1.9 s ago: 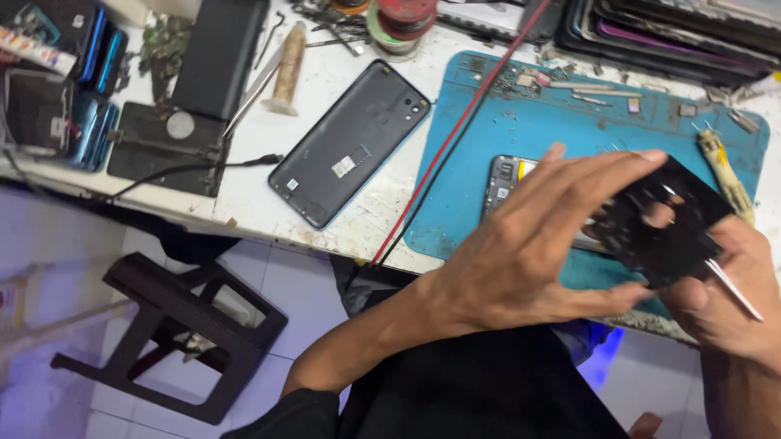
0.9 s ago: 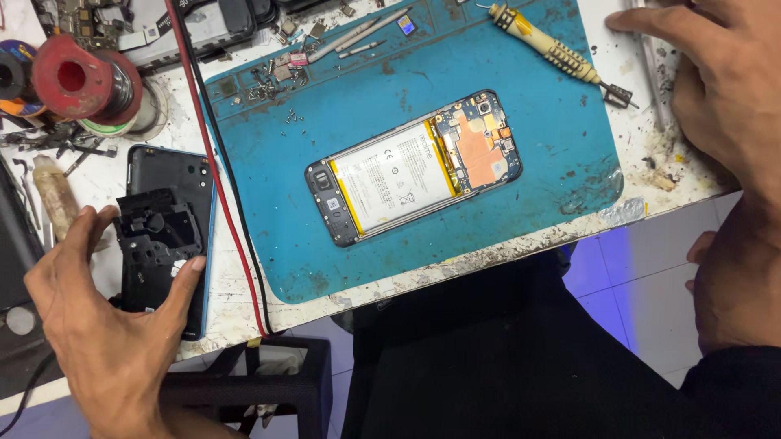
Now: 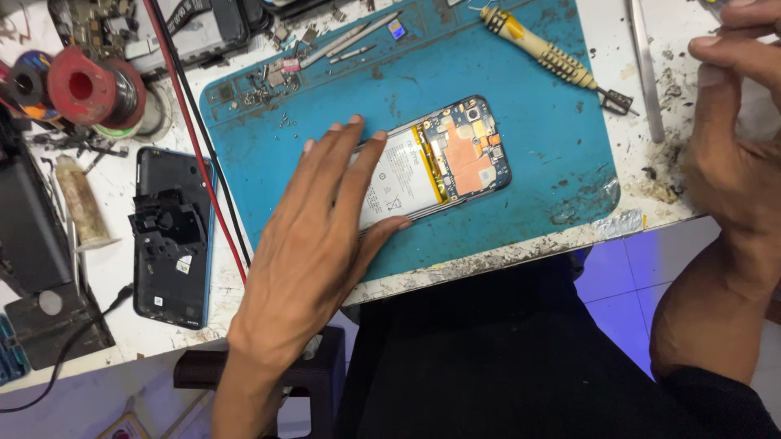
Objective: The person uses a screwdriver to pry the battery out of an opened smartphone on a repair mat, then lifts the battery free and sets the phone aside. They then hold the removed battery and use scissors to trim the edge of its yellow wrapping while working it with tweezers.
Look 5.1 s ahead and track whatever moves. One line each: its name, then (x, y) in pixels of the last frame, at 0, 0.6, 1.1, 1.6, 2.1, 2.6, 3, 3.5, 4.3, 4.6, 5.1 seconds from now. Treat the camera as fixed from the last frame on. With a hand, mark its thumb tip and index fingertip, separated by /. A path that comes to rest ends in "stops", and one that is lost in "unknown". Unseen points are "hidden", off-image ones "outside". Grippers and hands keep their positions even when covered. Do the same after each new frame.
opened smartphone: (409, 173) (437, 189) (383, 197) (405, 252) (419, 262) (432, 273) (424, 272) (409, 273) (409, 288) (408, 292) (409, 296)
yellow-edged phone battery: (397, 177) (428, 201) (399, 242) (401, 293) (410, 304) (419, 312) (417, 316) (405, 316) (403, 331) (398, 335) (397, 342)
left hand: (405, 226)/(371, 139) (426, 222)/(412, 173) (375, 251)/(367, 186) (381, 316)/(387, 254) (395, 339)/(398, 285) (402, 342)/(408, 274) (403, 344)/(404, 279) (389, 341)/(391, 279) (380, 343)/(388, 283) (372, 349)/(385, 286) (367, 348)/(388, 281)
right hand: (721, 94)/(705, 76) (734, 87)/(729, 66) (480, 276)/(518, 152) (423, 268)/(432, 249) (404, 274)/(393, 264) (422, 276)/(407, 255) (399, 286)/(415, 251) (392, 302)/(394, 268) (425, 260)/(419, 234) (433, 279)/(424, 253) (429, 269)/(434, 234)

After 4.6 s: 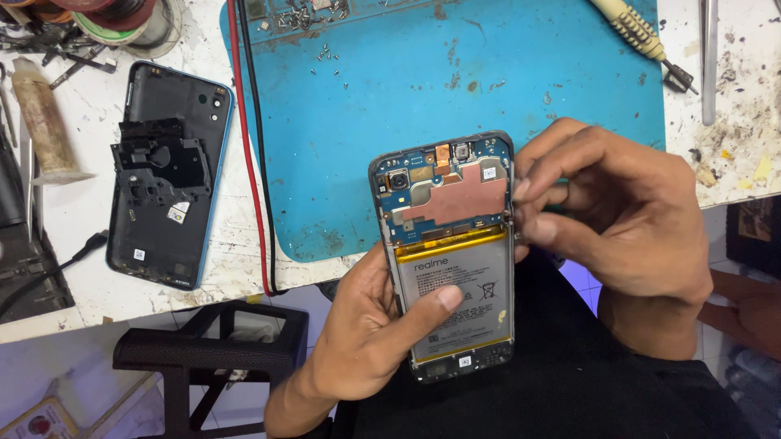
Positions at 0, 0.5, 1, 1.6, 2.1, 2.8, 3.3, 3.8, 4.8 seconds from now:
opened smartphone: (445, 256) (446, 262) (429, 236) (445, 227) (386, 189) (394, 155) (461, 147) (436, 145) (370, 125)
yellow-edged phone battery: (455, 293) (457, 300) (443, 273) (484, 223) (439, 203) (389, 180) (456, 153) (426, 156) (425, 135)
white cloth: outside outside outside outside outside outside outside outside (780, 46)
left hand: (450, 299)/(461, 234) (451, 295)/(465, 229) (440, 267)/(451, 199) (438, 261)/(422, 178) (402, 234)/(362, 161) (396, 166)/(372, 81) (480, 193)/(457, 68) (436, 189)/(434, 74) (380, 160)/(350, 80)
right hand: (528, 225)/(526, 195) (513, 218)/(532, 177) (511, 265)/(539, 169) (521, 259)/(594, 117) (451, 263)/(521, 129) outside outside outside outside

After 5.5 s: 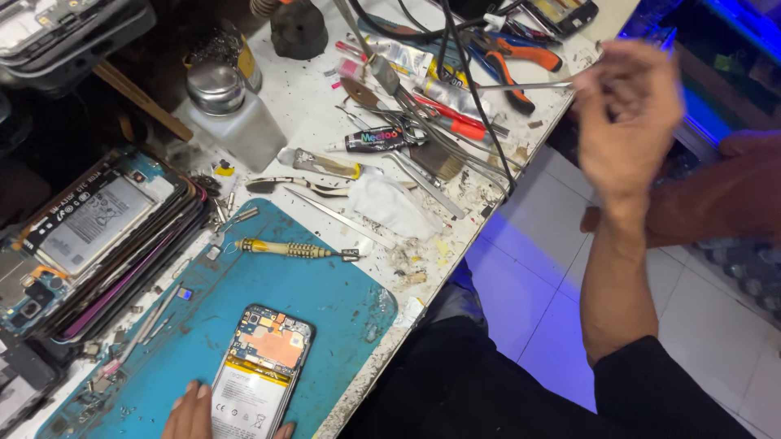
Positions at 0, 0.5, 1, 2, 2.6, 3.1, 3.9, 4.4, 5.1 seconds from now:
opened smartphone: (259, 380) (252, 388) (235, 413) outside outside outside outside outside (180, 436)
metal pry tool: (537, 85) (543, 74) (457, 164) (216, 415) outside outside outside outside (276, 417)
left hand: (282, 412)/(208, 375) (268, 423)/(188, 390) outside outside outside outside outside outside outside/(136, 436)
right hand: (576, 81)/(607, 56) (545, 71)/(550, 62) (447, 322)/(446, 318) outside/(242, 392) outside outside outside outside (289, 404)/(251, 422)

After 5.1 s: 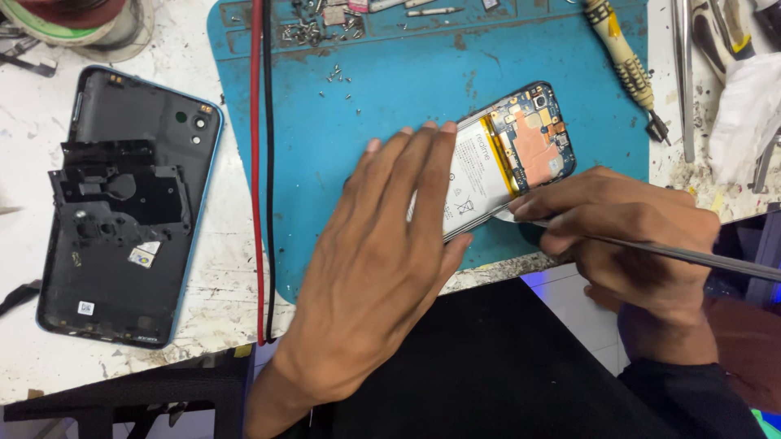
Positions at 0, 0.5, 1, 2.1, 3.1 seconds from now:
opened smartphone: (476, 173) (468, 165) (490, 173) (517, 170) (549, 196)
yellow-edged phone battery: (466, 180) (466, 180) (466, 180) (466, 180) (504, 150)
metal pry tool: (641, 246) (578, 318) (592, 326) (689, 302) outside
left hand: (471, 241)/(444, 132) (478, 229)/(443, 123) (500, 247)/(467, 135) (511, 223)/(507, 146) (501, 200)/(528, 160)
right hand: (573, 234)/(564, 223) (511, 261)/(534, 258) (518, 267)/(548, 275) (538, 265)/(565, 262) (758, 145)/outside

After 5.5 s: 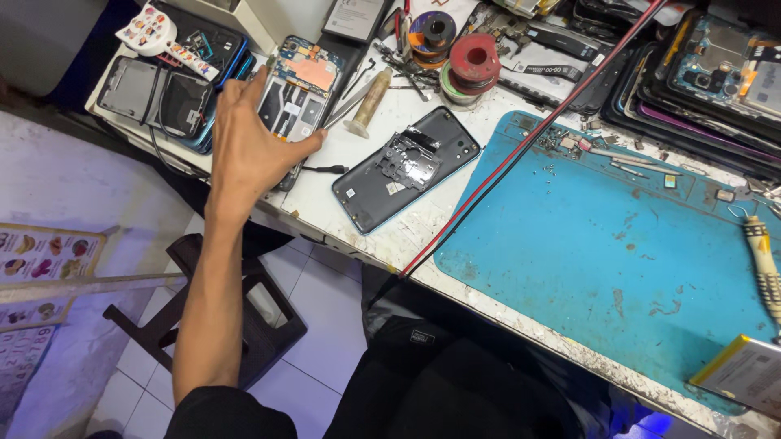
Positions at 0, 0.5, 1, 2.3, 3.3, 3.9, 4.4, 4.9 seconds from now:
opened smartphone: (293, 107) (308, 87) hidden hidden (319, 125) stops
yellow-edged phone battery: hidden (752, 379) (657, 344) (507, 265) (561, 294) (537, 267) stops
small metal scissors: hidden hidden hidden hidden hidden (493, 426) (480, 389) (478, 384)
left hand: (319, 135)/(261, 66) (327, 114)/(263, 52) (430, 260)/(423, 186) (526, 267)/(525, 234) (546, 308)/(552, 247) (491, 322)/(494, 309) (482, 316)/(490, 301) (481, 317)/(488, 304)

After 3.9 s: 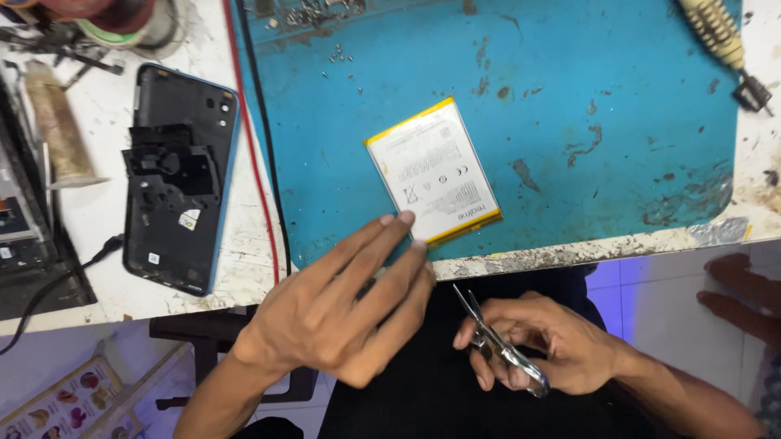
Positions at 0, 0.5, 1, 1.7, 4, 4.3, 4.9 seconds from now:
yellow-edged phone battery: (433, 173) (428, 169) (428, 171) (426, 173) (416, 227) (432, 215) (444, 203)
small metal scissors: (500, 345) (470, 315) (464, 312) (466, 313) hidden hidden hidden
left hand: (422, 279)/(414, 264) (408, 277)/(406, 254) (409, 279)/(406, 259) (409, 281)/(407, 267) (394, 291)/(435, 205) (424, 282)/(442, 188) (435, 272)/(443, 184)
right hand: (506, 376)/(467, 345) (469, 339)/(438, 317) (465, 342)/(436, 315) (462, 336)/(435, 316) unknown

